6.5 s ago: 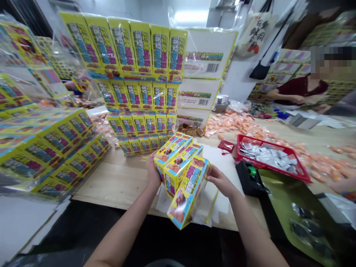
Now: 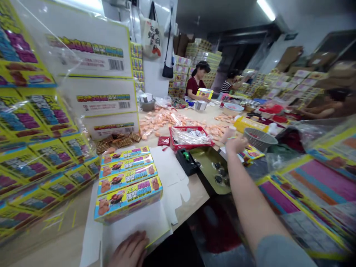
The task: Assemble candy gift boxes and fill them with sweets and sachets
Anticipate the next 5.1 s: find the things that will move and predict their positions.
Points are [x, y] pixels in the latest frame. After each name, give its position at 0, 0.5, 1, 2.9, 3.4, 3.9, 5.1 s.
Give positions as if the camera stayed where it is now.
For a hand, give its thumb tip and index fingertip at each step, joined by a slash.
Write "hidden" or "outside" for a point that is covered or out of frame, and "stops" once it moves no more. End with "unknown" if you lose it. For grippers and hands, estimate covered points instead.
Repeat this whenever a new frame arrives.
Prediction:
yellow candy box: [251, 151] [243, 145] hidden [129, 212] stops
yellow candy box: hidden hidden [252, 163] hidden hidden [230, 135] outside
right hand: [235, 138]/[235, 135] [246, 141]/[247, 143] unknown

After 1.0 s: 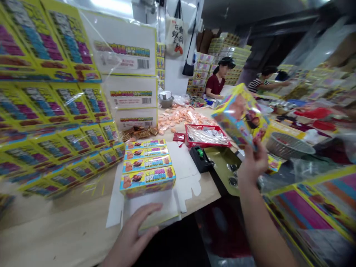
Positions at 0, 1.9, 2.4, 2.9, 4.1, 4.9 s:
yellow candy box: [274, 163] hidden hidden [251, 131] [136, 233] [112, 236]

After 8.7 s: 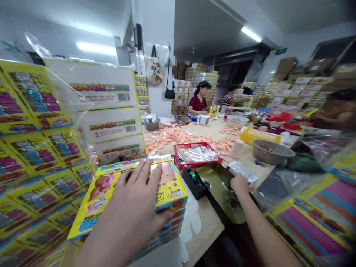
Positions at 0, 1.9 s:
bunch of yellow candy boxes: [156, 234] [139, 243]
yellow candy box: [167, 214] [134, 227]
left hand: [172, 208]/[163, 168] [124, 261]/[120, 248]
right hand: [238, 178]/[237, 174] [170, 229]/[170, 208]

